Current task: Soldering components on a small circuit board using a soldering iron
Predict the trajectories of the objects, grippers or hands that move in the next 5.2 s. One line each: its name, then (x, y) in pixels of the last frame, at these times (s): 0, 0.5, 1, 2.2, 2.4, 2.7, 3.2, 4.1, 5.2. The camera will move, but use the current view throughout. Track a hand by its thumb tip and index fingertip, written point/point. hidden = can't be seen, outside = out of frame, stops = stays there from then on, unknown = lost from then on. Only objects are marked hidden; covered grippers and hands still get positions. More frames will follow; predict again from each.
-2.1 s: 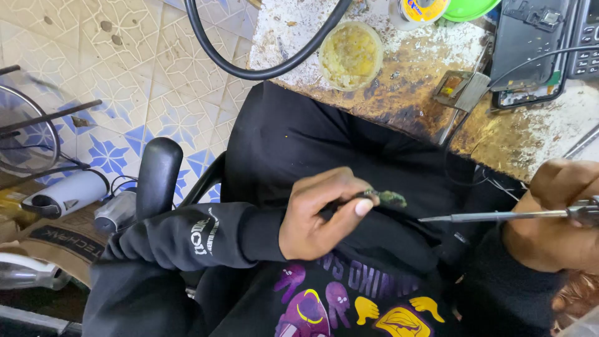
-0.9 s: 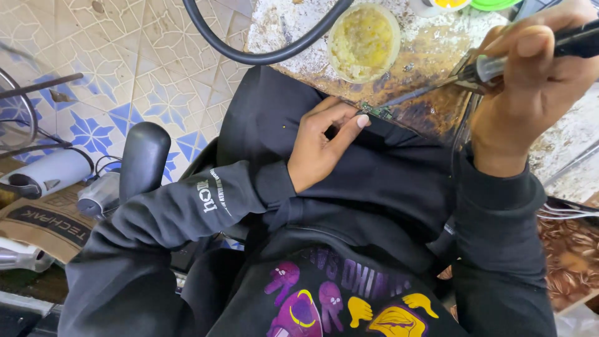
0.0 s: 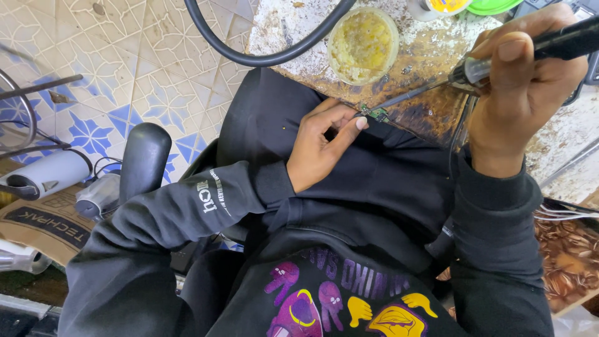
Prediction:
black-handled soldering iron: (472, 72) (471, 73) (469, 75) (467, 77) stops
right hand: (507, 48)/(490, 43) (507, 47)/(487, 44) (504, 48)/(489, 46) (502, 53)/(491, 45) (500, 54)/(489, 46) (499, 56)/(485, 52) (502, 61)/(491, 58) stops

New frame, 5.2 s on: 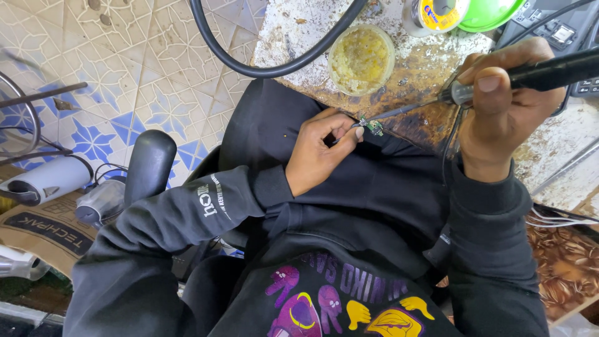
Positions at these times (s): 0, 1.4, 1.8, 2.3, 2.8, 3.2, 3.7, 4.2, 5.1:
small green circuit board: (372, 126) (372, 126) (371, 127) (372, 127) (372, 127) (372, 128) (371, 112) (363, 91) (386, 134)
black-handled soldering iron: (459, 93) (459, 92) (458, 92) (457, 93) (457, 94) (457, 94) (463, 77) (497, 112) (568, 246)
left hand: (360, 129)/(352, 145) (360, 128)/(351, 145) (361, 128)/(354, 145) (360, 128)/(353, 145) (360, 129)/(350, 145) (360, 129)/(345, 145) (361, 116)/(358, 127) (353, 96)/(357, 108) (377, 143)/(380, 133)
right hand: (488, 76)/(481, 72) (490, 75)/(479, 73) (487, 72)/(474, 74) (488, 74)/(474, 73) (487, 72)/(475, 75) (487, 73)/(473, 76) (493, 54)/(482, 59) (486, 125)/(536, 100) (571, 260)/(577, 256)

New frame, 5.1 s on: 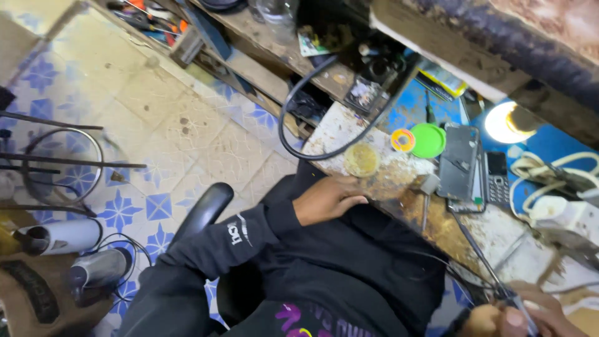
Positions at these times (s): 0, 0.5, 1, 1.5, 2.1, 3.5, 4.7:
small green circuit board: (372, 199) (384, 203) (391, 200) (381, 207) stops
black-handled soldering iron: (508, 296) (494, 292) (491, 254) (463, 231) (457, 229) (453, 234) (451, 234)
left hand: (366, 202)/(368, 200) (379, 202)/(370, 197) (375, 192)/(384, 184) (375, 193)/(383, 193) stops
right hand: (511, 306)/(518, 306) (507, 287)/(547, 297) (493, 261)/(514, 262) (471, 232)/(479, 234) (463, 227)/(471, 229) (459, 244)/(465, 238) (458, 245)/(463, 238)

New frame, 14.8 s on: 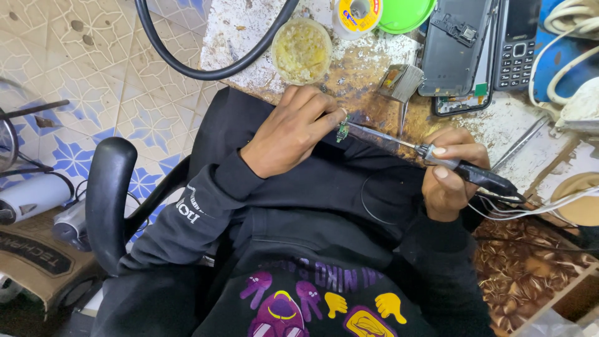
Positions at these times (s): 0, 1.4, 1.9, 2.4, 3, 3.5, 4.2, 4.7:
small green circuit board: (343, 131) (360, 167) (378, 245) (375, 241) (355, 110) (361, 111) stops
black-handled soldering iron: (428, 153) (487, 152) (482, 152) (483, 151) (480, 151) stops
left hand: (318, 120)/(342, 113) (343, 178)/(334, 165) (361, 255)/(350, 238) (358, 250)/(348, 233) (350, 118)/(344, 108) (326, 75)/(310, 63) (288, 54)/(286, 55) (284, 49)/(285, 50)
right hand: (439, 170)/(442, 156) (508, 160)/(498, 147) (505, 161)/(497, 149) (505, 159)/(495, 147) (502, 161)/(492, 148) stops

